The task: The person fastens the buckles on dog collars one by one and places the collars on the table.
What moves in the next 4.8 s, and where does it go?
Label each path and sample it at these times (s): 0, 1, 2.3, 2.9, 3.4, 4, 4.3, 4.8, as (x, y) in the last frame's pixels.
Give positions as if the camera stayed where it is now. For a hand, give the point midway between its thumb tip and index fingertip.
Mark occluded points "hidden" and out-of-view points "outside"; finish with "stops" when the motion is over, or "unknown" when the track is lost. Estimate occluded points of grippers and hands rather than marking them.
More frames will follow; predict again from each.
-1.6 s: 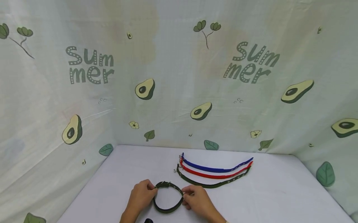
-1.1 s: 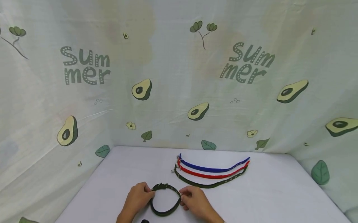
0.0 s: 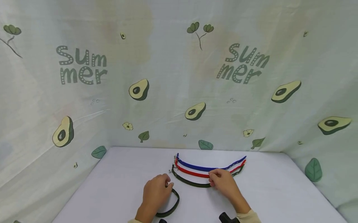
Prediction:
left hand: (172, 187) (188, 181) (185, 183) (185, 182) (187, 177) (187, 173) (184, 170) (178, 161)
right hand: (212, 177) (232, 176) (233, 179) (233, 180) (235, 178) (234, 175) (232, 174) (232, 167)

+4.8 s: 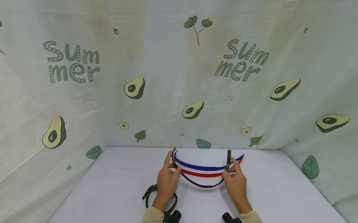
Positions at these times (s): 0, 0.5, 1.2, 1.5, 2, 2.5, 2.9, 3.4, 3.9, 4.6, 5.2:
dark green dog collar: (203, 186) (204, 193) (203, 192) (204, 194) (204, 196) (202, 197) (200, 196) (201, 194) (201, 194) (204, 195) (206, 195)
left hand: (176, 161) (180, 164) (186, 166) (189, 168) (190, 170) (191, 167) (194, 168) (197, 170) (198, 171) (200, 170) (204, 172)
right hand: (230, 166) (230, 169) (219, 173) (217, 176) (214, 179) (208, 181) (206, 182) (210, 179) (207, 180) (205, 178) (203, 176)

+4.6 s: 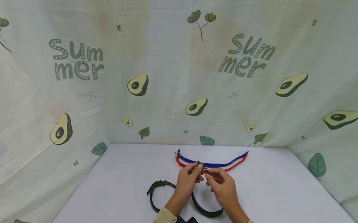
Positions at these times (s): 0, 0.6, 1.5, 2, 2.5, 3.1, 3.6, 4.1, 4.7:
left hand: (204, 167) (207, 169) (200, 163) (204, 165) (212, 175) (210, 172) (212, 172) (213, 173) (207, 169)
right hand: (208, 175) (206, 173) (213, 175) (215, 175) (219, 169) (221, 165) stops

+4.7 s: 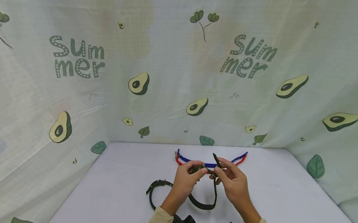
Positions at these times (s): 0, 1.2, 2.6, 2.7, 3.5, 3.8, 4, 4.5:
dark green dog collar: (202, 188) (203, 188) (208, 188) stops
left hand: (208, 169) (209, 171) (207, 168) (206, 167) (198, 162) (196, 161) (198, 162) (212, 171)
right hand: (219, 166) (215, 171) (208, 173) (208, 173) (211, 172) (212, 173) (213, 174) (216, 169)

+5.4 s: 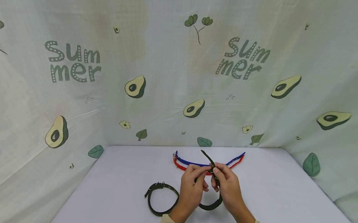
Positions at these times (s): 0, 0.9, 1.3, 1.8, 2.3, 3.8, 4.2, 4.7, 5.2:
left hand: (210, 172) (211, 172) (209, 172) (208, 171) (206, 171) (204, 169) (202, 169) (204, 169) (205, 169)
right hand: (214, 169) (214, 168) (212, 168) (211, 170) (210, 171) (208, 174) (208, 174) (212, 172) (216, 170)

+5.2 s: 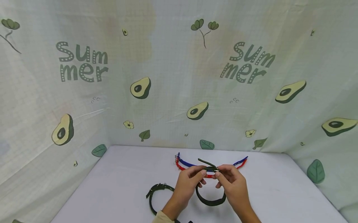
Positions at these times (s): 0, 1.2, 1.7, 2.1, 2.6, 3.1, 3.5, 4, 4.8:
dark green dog collar: (211, 186) (207, 189) (206, 190) (207, 189) (206, 191) stops

